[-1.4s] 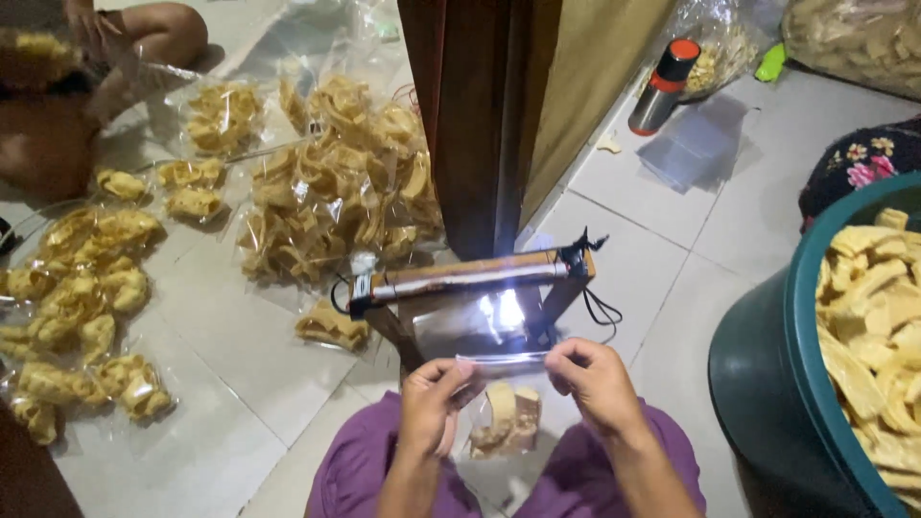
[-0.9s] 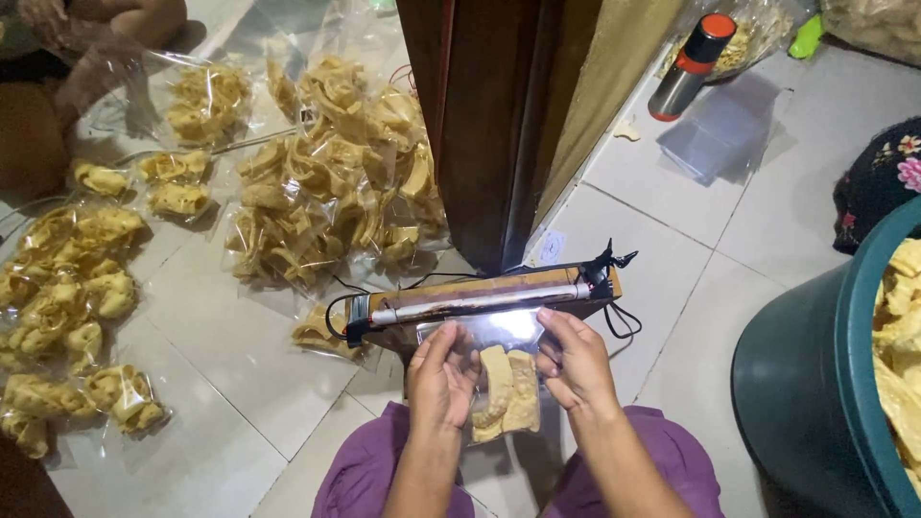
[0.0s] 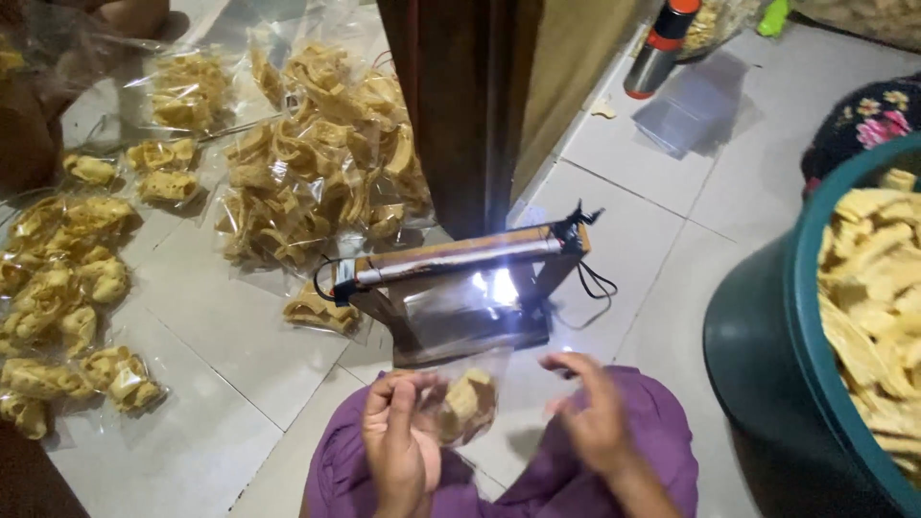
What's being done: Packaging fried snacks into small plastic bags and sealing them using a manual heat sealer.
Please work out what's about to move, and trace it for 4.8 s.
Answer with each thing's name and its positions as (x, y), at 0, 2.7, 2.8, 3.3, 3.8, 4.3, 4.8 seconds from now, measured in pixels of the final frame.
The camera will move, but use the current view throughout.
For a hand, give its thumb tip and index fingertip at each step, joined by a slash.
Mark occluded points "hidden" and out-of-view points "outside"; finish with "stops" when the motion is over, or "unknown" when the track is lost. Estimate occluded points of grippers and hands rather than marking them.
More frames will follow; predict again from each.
small clear plastic snack bag: hidden hidden hidden hidden (533, 402) (565, 487) (569, 502)
right hand: (546, 406)/(549, 373) (628, 410)/(631, 395) (629, 408)/(632, 393) (627, 401)/(625, 390) (587, 436)/(622, 368) (589, 492)/(589, 483) (760, 444)/(738, 390)

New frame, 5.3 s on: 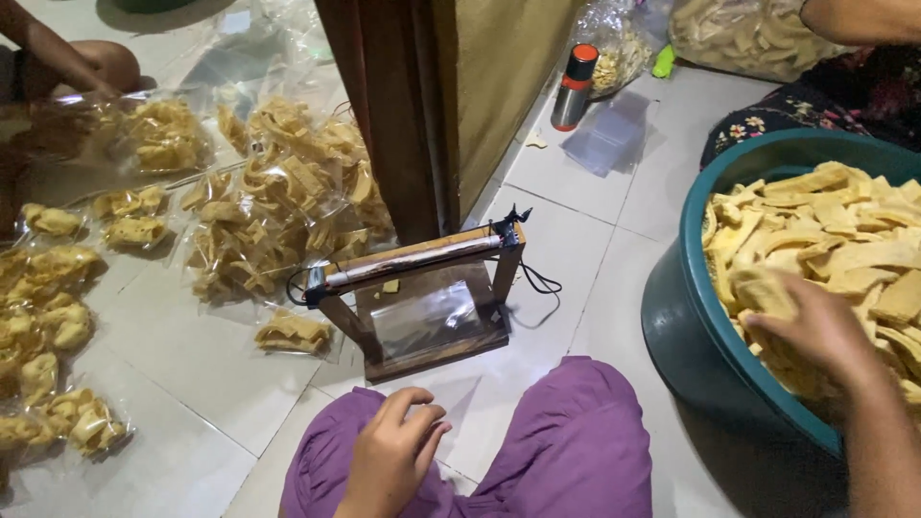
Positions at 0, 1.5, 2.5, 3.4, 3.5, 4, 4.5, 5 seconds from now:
small clear plastic snack bag: (449, 407) (485, 385) (509, 457) (502, 407) (501, 409) (492, 425) (503, 483) (446, 431)
handful of fried snack strips: (763, 294) (486, 369) (514, 452) (505, 409) (503, 409) (492, 421) (501, 488) (448, 444)
left hand: (445, 427)/(439, 420) (489, 412)/(492, 404) (483, 499)/(505, 440) (482, 422)/(485, 391) (481, 418)/(487, 395) (483, 450)/(478, 398) outside/(517, 474) (447, 457)/(444, 397)
right hand: (756, 323)/(781, 276) (491, 390)/(484, 345) (560, 419)/(539, 407) (526, 358)/(543, 348) (533, 355)/(533, 347) (522, 376)/(515, 360) (546, 418)/(541, 411) (732, 295)/(755, 279)

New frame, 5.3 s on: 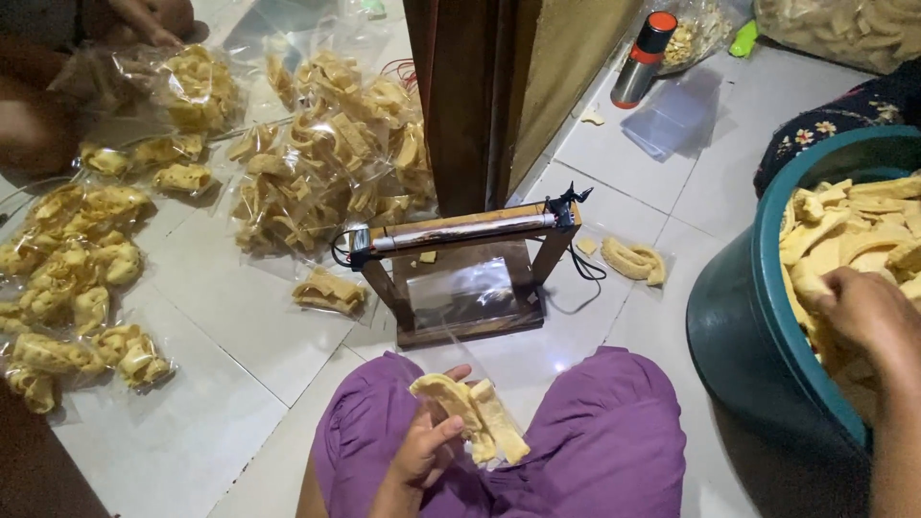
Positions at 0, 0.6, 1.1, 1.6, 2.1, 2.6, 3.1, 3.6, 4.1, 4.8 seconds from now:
small clear plastic snack bag: (469, 407) (464, 389) (506, 395) (514, 393) (502, 404) (501, 370) (491, 358) (487, 308) (493, 322) hidden
handful of fried snack strips: (471, 417) (467, 399) (506, 397) (506, 411) hidden hidden hidden hidden hidden hidden
fried snack piece: hidden hidden (634, 336) (526, 379) hidden hidden hidden hidden hidden hidden
left hand: (466, 424)/(465, 369) (464, 407)/(458, 357) (520, 424)/(499, 347) (524, 435)/(503, 354) (497, 411)/(492, 404) (466, 377)/(483, 360) (454, 313)/(454, 314) (439, 269)/(438, 270) (465, 316)/(465, 315) (480, 304)/(475, 296)
right hand: (815, 296)/(838, 289) (860, 341)/(863, 330) (641, 352)/(634, 322) (577, 382)/(555, 337) (534, 406)/(533, 404) (549, 361)/(529, 344) (522, 307)/(525, 311) (517, 250)/(518, 251) (502, 308)/(515, 287) (586, 401)/(580, 397)

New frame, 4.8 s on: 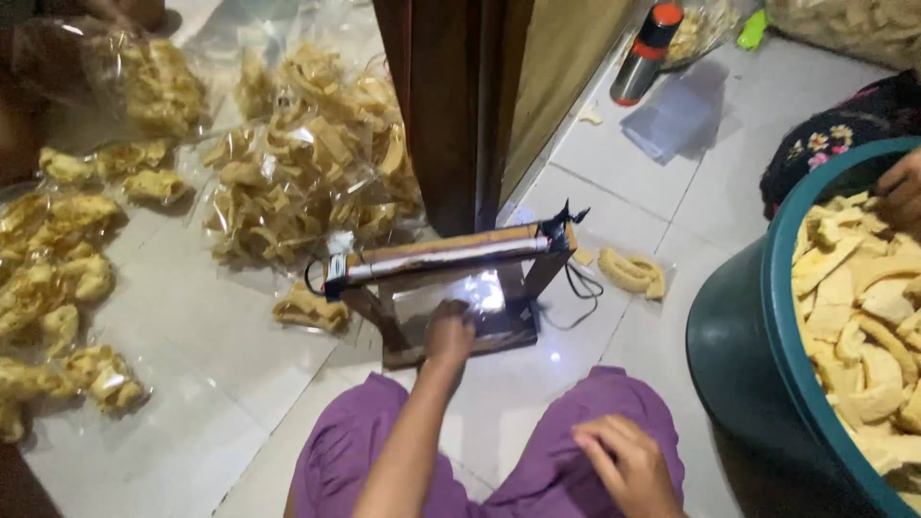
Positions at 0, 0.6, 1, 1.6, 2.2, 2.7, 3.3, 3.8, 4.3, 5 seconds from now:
small clear plastic snack bag: hidden (529, 447) (528, 433) (522, 458) (487, 455) (454, 395) (516, 415) (510, 451) (508, 413) (500, 423)
handful of fried snack strips: hidden hidden hidden hidden hidden hidden (824, 407) (515, 403) (505, 421) (499, 431)
left hand: (472, 322)/(467, 313) (496, 415)/(512, 412) (511, 434)/(497, 429) (515, 484)/(500, 472) (457, 421)/(458, 421) (438, 409)/(438, 404) (498, 431)/(495, 428) (517, 472)/(521, 467) (508, 449)/(508, 445) (482, 414)/(485, 410)
right hand: (582, 439)/(576, 433) (548, 423)/(555, 346) (553, 453)/(544, 402) (789, 363)/(813, 316) (833, 396)/(841, 334) (889, 379)/(883, 351) (809, 443)/(846, 391) (536, 436)/(528, 356) (533, 468)/(519, 419) (836, 337)/(839, 284)

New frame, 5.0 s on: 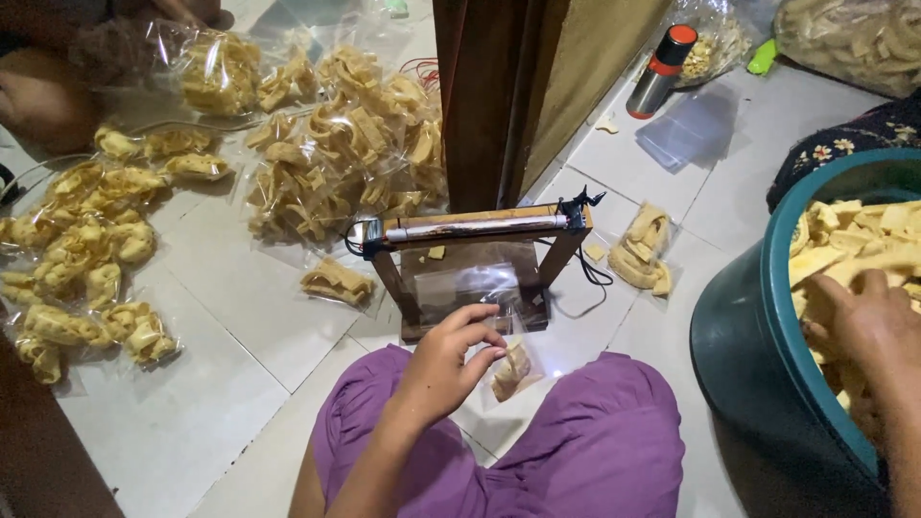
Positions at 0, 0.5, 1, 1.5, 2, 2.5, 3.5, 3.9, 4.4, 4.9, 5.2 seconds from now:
small clear plastic snack bag: (511, 363) (510, 344) (529, 365) (524, 353) (547, 366) (506, 399) (508, 336) (502, 331) (503, 313) (491, 303) (490, 296)
handful of fried snack strips: (509, 370) (507, 346) hidden hidden hidden hidden hidden hidden hidden hidden hidden
handful of fried snack strips: hidden hidden (607, 314) (552, 300) (547, 351) hidden hidden hidden hidden hidden hidden
left hand: (495, 354)/(498, 352) (505, 368)/(511, 363) (530, 376)/(528, 371) (519, 382)/(531, 374) (537, 396)/(543, 387) (501, 422)/(496, 301) (457, 342)/(456, 344) (456, 334)/(472, 325) (473, 321)/(471, 316) (450, 259)/(450, 262) (448, 254)/(449, 257)
right hand: (821, 329)/(824, 279) (908, 309)/(888, 316) (575, 372)/(578, 335) (578, 355)/(563, 301) (543, 347)/(542, 323) (539, 375)/(530, 372) (556, 333)/(552, 332) (553, 322)/(532, 318) (535, 301)/(534, 305) (527, 253)/(524, 255) (524, 246)/(523, 247)

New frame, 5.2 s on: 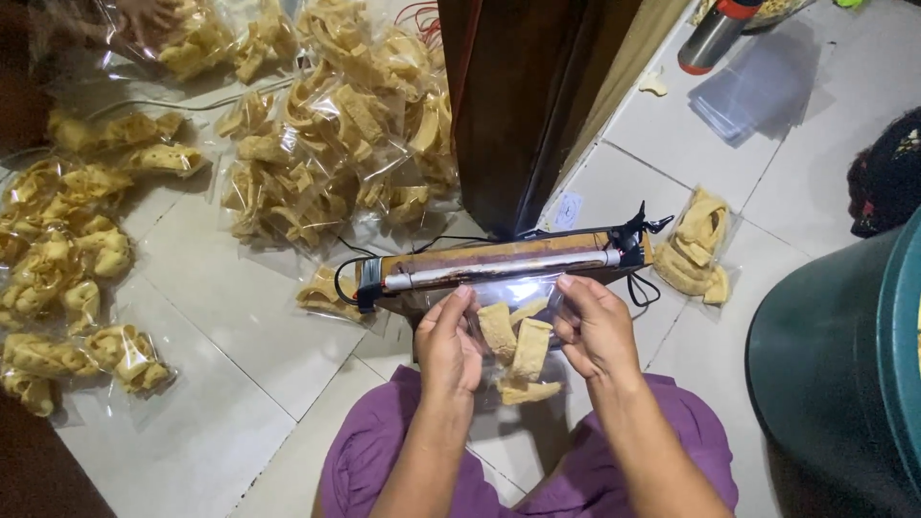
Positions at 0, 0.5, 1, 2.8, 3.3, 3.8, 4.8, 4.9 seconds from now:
small clear plastic snack bag: (517, 344) (509, 495) hidden hidden hidden hidden hidden hidden
small clear plastic snack bag: hidden hidden hidden outside (530, 487) (528, 467) (566, 497) (572, 508)
left hand: (464, 289)/(465, 290) (484, 436)/(478, 443) (520, 339)/(515, 329) outside outside/(510, 513) (515, 499)/(517, 492) outside outside
right hand: (560, 281)/(559, 280) (559, 444)/(560, 451) (666, 491)/(660, 481) unknown

